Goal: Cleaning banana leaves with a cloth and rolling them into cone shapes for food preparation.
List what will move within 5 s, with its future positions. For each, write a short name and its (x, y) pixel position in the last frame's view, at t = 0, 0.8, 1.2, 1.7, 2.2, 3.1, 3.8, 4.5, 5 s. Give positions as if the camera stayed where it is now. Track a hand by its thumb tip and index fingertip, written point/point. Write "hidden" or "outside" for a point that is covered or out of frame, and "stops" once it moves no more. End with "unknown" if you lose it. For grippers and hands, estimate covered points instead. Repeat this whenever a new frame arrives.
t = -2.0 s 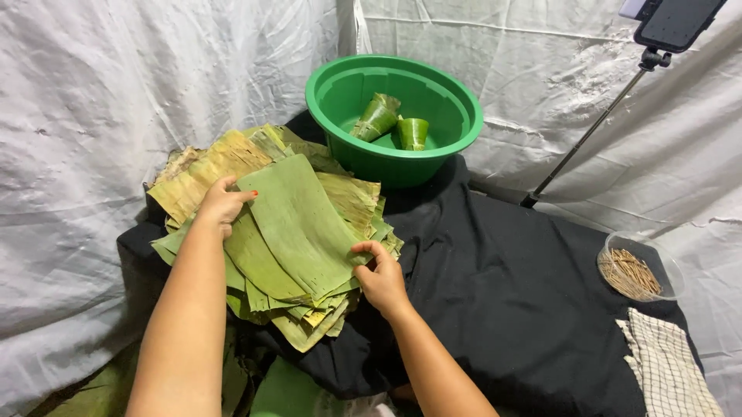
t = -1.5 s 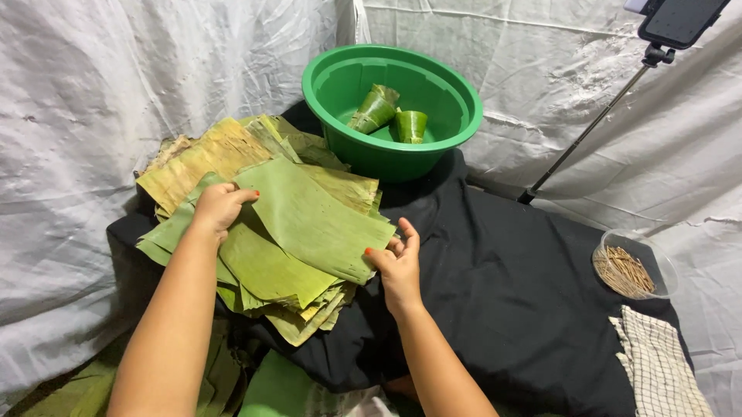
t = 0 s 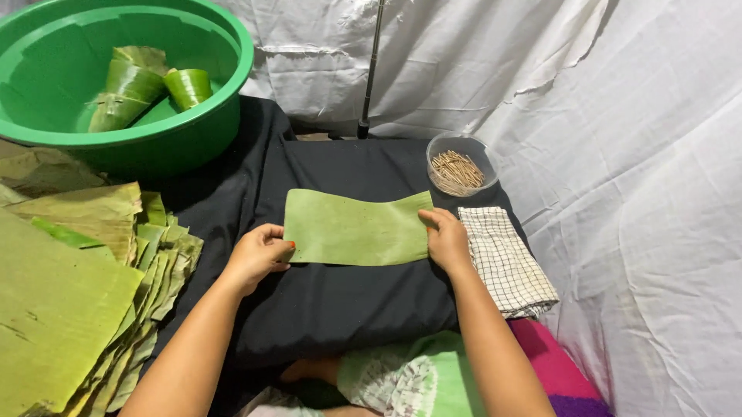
green banana leaf piece: (357, 231) (363, 232) (345, 235) (368, 229) (345, 235) (348, 237) (337, 236) (368, 232) (351, 235)
white checkered cloth: (506, 259) (508, 255) (379, 234) (319, 260) (376, 229) (399, 228) (371, 237) (315, 254) (426, 246)
left hand: (297, 248)/(288, 237) (292, 249)/(291, 236) (285, 249)/(286, 233) (290, 255)/(291, 244) (290, 256)/(290, 231) (283, 257)/(285, 237) (280, 258)/(281, 231) (284, 259)/(278, 237) (278, 255)/(284, 238)
right hand: (431, 230)/(418, 214) (481, 246)/(481, 234) (378, 219)/(380, 201) (293, 265)/(293, 234) (370, 213)/(363, 202) (384, 212)/(385, 203) (353, 226)/(356, 207) (298, 250)/(292, 231) (409, 234)/(407, 218)

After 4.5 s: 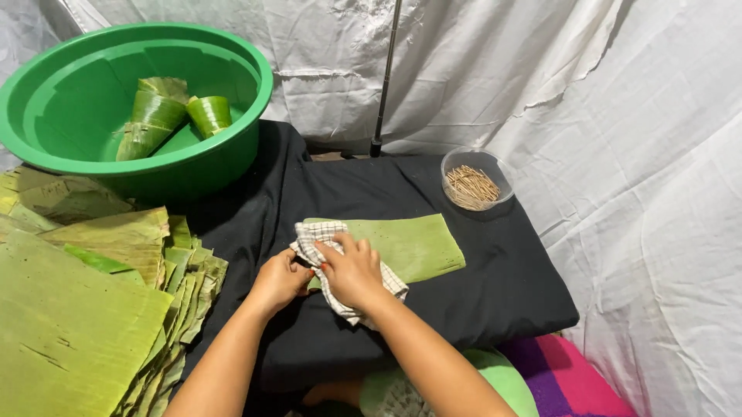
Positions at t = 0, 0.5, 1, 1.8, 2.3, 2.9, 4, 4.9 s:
green banana leaf piece: (392, 247) (375, 251) (385, 252) (375, 245) (375, 229) (376, 247) (373, 245) (427, 239)
white checkered cloth: (345, 271) (452, 261) (504, 263) (514, 261) (514, 261) (514, 261) (445, 238) (363, 234)
left hand: (310, 275)/(303, 253) (305, 272)/(310, 255) (315, 296)/(320, 264) (307, 254)/(313, 249) (305, 262)/(309, 251) (304, 277)/(304, 259) (304, 278)/(298, 257) (305, 282)/(317, 256)
right hand: (325, 267)/(318, 247) (432, 248)/(430, 232) (492, 251)/(494, 230) (460, 250)/(443, 241) (458, 208)/(455, 205) (438, 235)/(449, 204) (453, 226)/(446, 206) (336, 247)/(327, 230)

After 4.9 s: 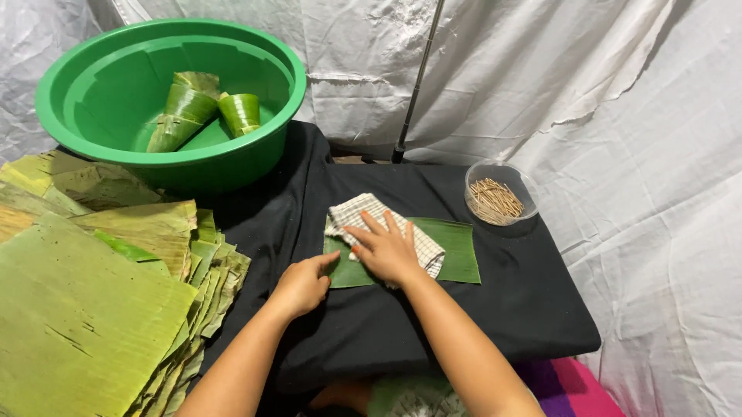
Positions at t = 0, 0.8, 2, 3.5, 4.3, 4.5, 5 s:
green banana leaf piece: (446, 246) (439, 245) (379, 251) (393, 247) (390, 241) (389, 245) (391, 234)
white checkered cloth: (383, 236) (368, 250) (441, 243) (574, 260) (547, 293) stops
left hand: (323, 281)/(335, 255) (324, 281)/(329, 270) (323, 281)/(329, 265) (320, 276)/(330, 271) (318, 260)/(330, 255) (319, 258)/(329, 249) (321, 259)/(327, 263)
right hand: (355, 248)/(346, 230) (348, 278)/(340, 250) (412, 250)/(405, 232) (601, 262)/(585, 241) (466, 269)/(460, 252) (470, 254)/(462, 252) (474, 223)/(472, 224)

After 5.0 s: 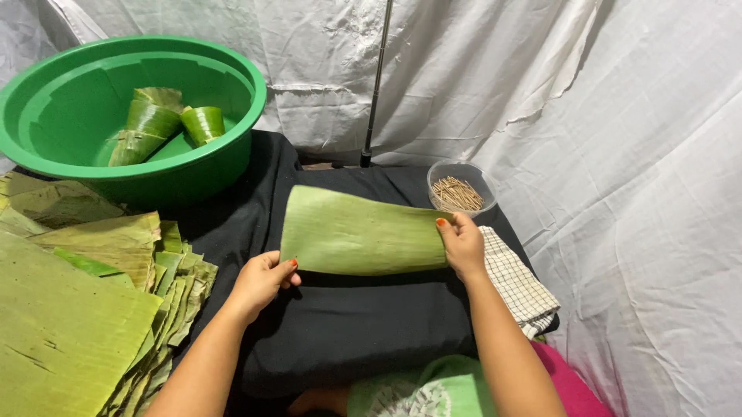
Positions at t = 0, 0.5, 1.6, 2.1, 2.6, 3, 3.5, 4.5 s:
green banana leaf piece: (362, 235) (346, 248) (349, 249) (347, 247) (351, 241) (361, 240) (369, 249) (368, 232)
left hand: (294, 264)/(300, 267) (281, 267)/(283, 270) (292, 263)/(295, 262) (298, 262)/(294, 259) (317, 262)/(304, 245) (323, 260)/(326, 219) (326, 268)/(339, 234) (387, 293)/(391, 272)
right hand: (441, 220)/(439, 221) (419, 240)/(424, 222) (421, 254)/(415, 250) (413, 264)/(408, 263) (425, 257)/(407, 254) (422, 262)/(404, 259) (410, 210)/(392, 221) (414, 197)/(374, 215)

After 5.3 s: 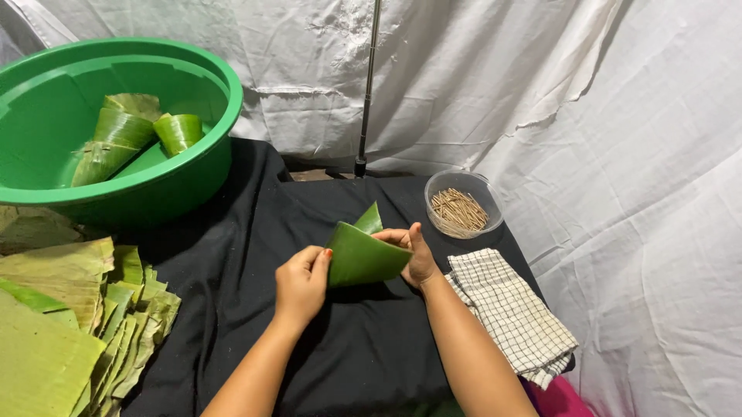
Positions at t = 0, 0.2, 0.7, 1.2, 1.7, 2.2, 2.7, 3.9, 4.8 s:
green banana leaf piece: (363, 255) (358, 264) (351, 240) (363, 256) stops
left hand: (327, 253)/(332, 260) (326, 256)/(325, 262) (315, 240)/(316, 256) (338, 266)/(331, 244) (354, 287)/(359, 279) (354, 300)/(358, 292) (348, 298)/(349, 295) (353, 255)/(368, 252) (353, 299)/(368, 279)
right hand: (423, 222)/(370, 241) (423, 226)/(365, 243) (376, 262)/(385, 257) (380, 261)/(399, 265) (376, 266)/(393, 268) (381, 266)/(394, 270) (397, 276)/(392, 243) (377, 239)/(373, 253) (366, 273)/(372, 269)

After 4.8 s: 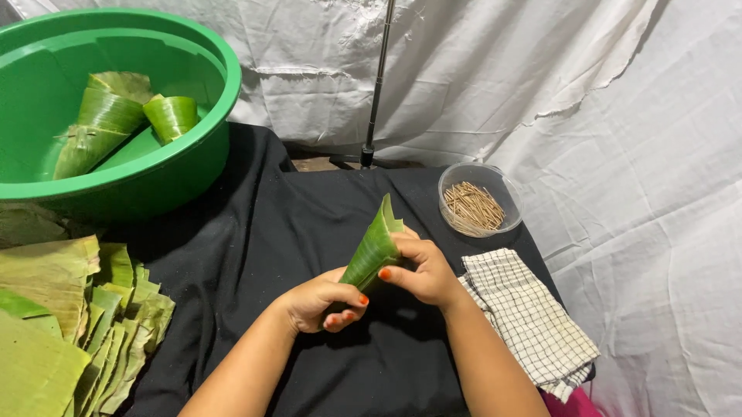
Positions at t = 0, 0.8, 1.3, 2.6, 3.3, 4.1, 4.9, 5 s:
green banana leaf piece: (373, 251) (381, 238) (378, 228) (361, 271) (391, 244) (425, 241) (422, 234) (422, 232)
left hand: (360, 299)/(376, 278) (371, 260)/(372, 230) (365, 259)/(372, 229) (364, 275)/(348, 278) (382, 246)/(382, 243) (422, 242)/(419, 240) (419, 237)/(418, 237) (419, 235)/(418, 235)
right hand: (375, 274)/(381, 269) (385, 252)/(389, 255) (380, 251)/(392, 220) (366, 276)/(378, 272) (417, 230)/(418, 203) (469, 227)/(467, 224) (445, 225)/(440, 220) (440, 227)/(439, 225)

